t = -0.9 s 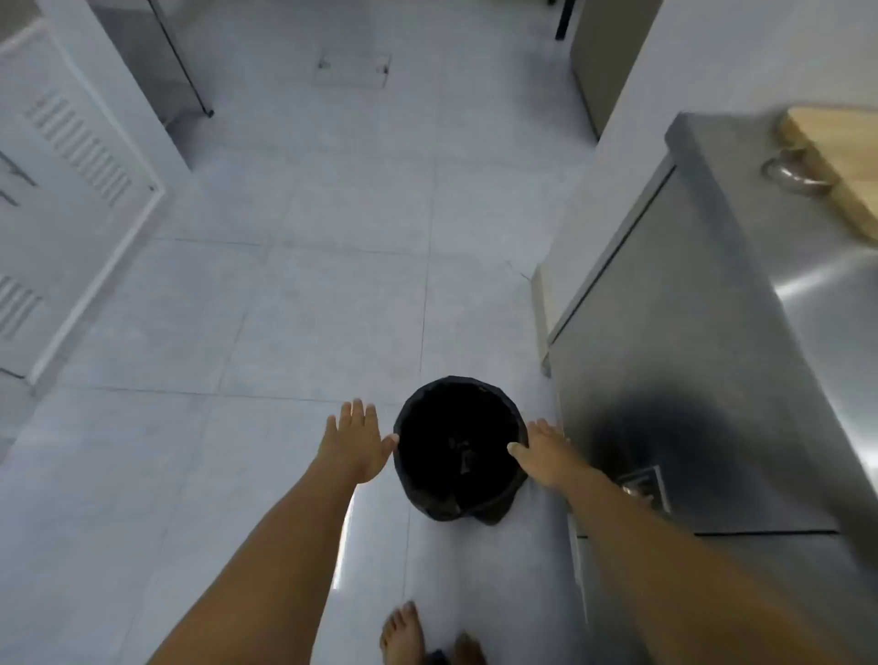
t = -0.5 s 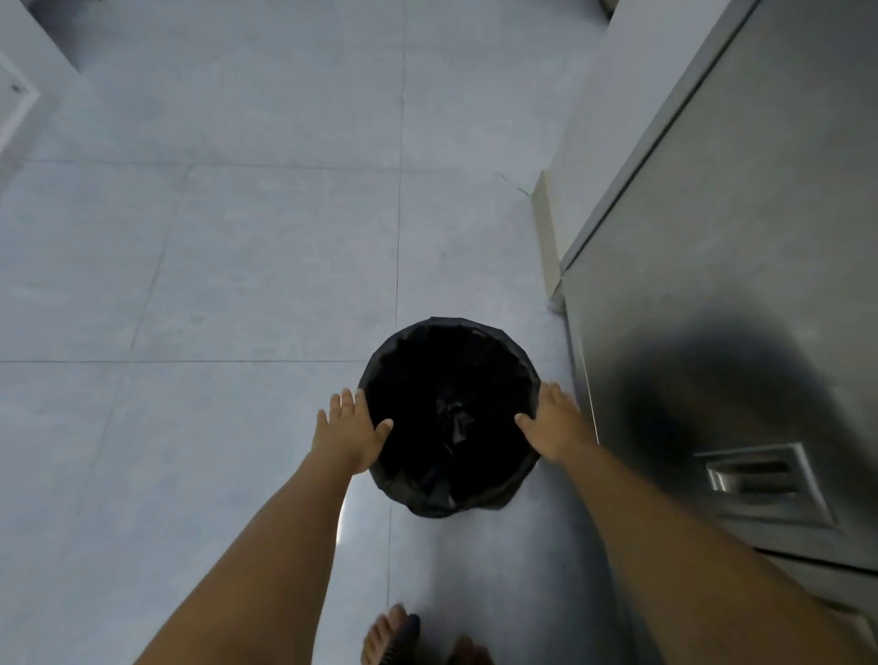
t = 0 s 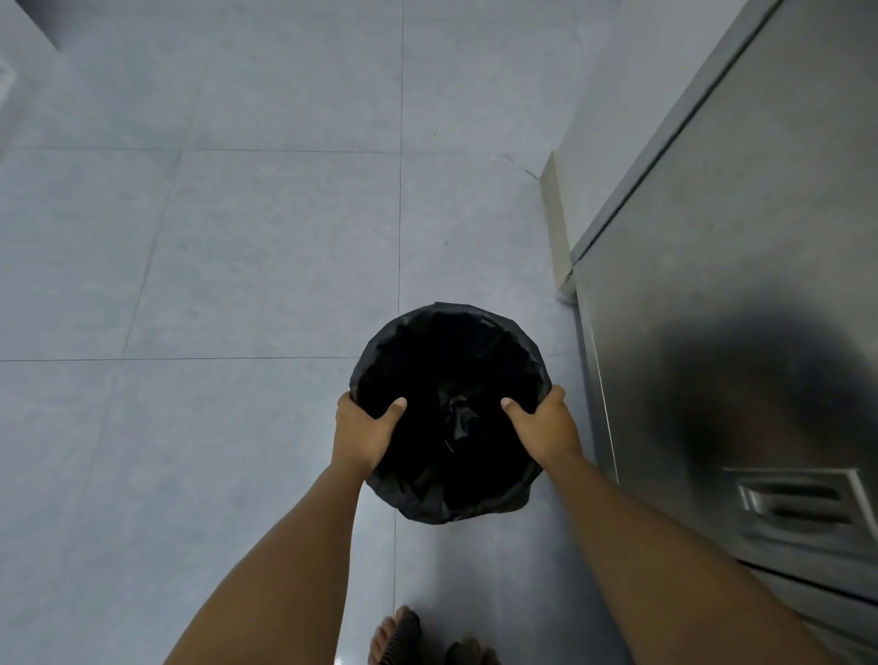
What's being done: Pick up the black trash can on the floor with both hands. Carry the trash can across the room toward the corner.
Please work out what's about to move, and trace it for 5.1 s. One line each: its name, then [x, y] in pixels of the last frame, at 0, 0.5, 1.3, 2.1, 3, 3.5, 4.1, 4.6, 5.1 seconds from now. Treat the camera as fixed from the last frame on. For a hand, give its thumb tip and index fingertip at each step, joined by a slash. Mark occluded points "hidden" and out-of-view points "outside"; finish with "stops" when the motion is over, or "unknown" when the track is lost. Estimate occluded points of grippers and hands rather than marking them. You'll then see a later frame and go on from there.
black trash can with bag liner: [450, 413] [442, 332] hidden outside outside outside outside outside outside
left hand: [404, 398]/[360, 393] [338, 297]/[263, 308] unknown
right hand: [503, 398]/[537, 394] [554, 304]/[619, 296] outside outside outside outside outside outside outside

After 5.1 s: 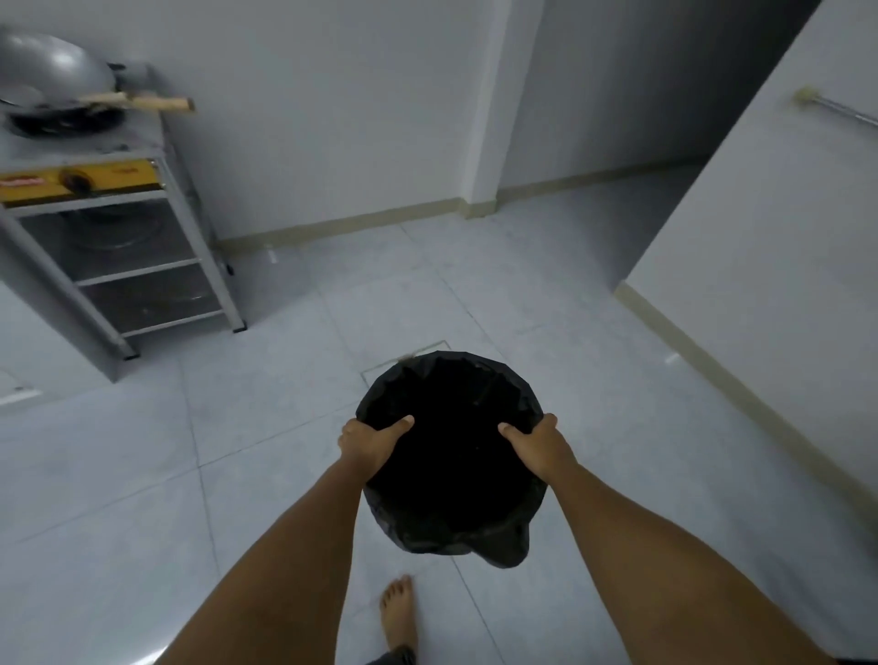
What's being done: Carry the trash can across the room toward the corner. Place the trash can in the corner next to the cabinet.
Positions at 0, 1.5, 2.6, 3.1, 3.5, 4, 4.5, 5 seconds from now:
black trash can with bag liner: [451, 454] [342, 245] [283, 189] [281, 235] [282, 251] [282, 246] [276, 233] [272, 225]
left hand: [416, 413]/[377, 420] [305, 224]/[280, 252] [258, 177]/[241, 199] [261, 229]/[242, 246] [263, 248]/[243, 260] [261, 245]/[244, 255] [255, 235]/[238, 238] [255, 230]/[235, 228]
right hand: [499, 422]/[536, 422] [362, 215]/[384, 217] [300, 172]/[318, 176] [293, 220]/[307, 219] [295, 238]/[309, 235] [302, 247]/[312, 236] [299, 233]/[306, 222] [293, 223]/[301, 214]

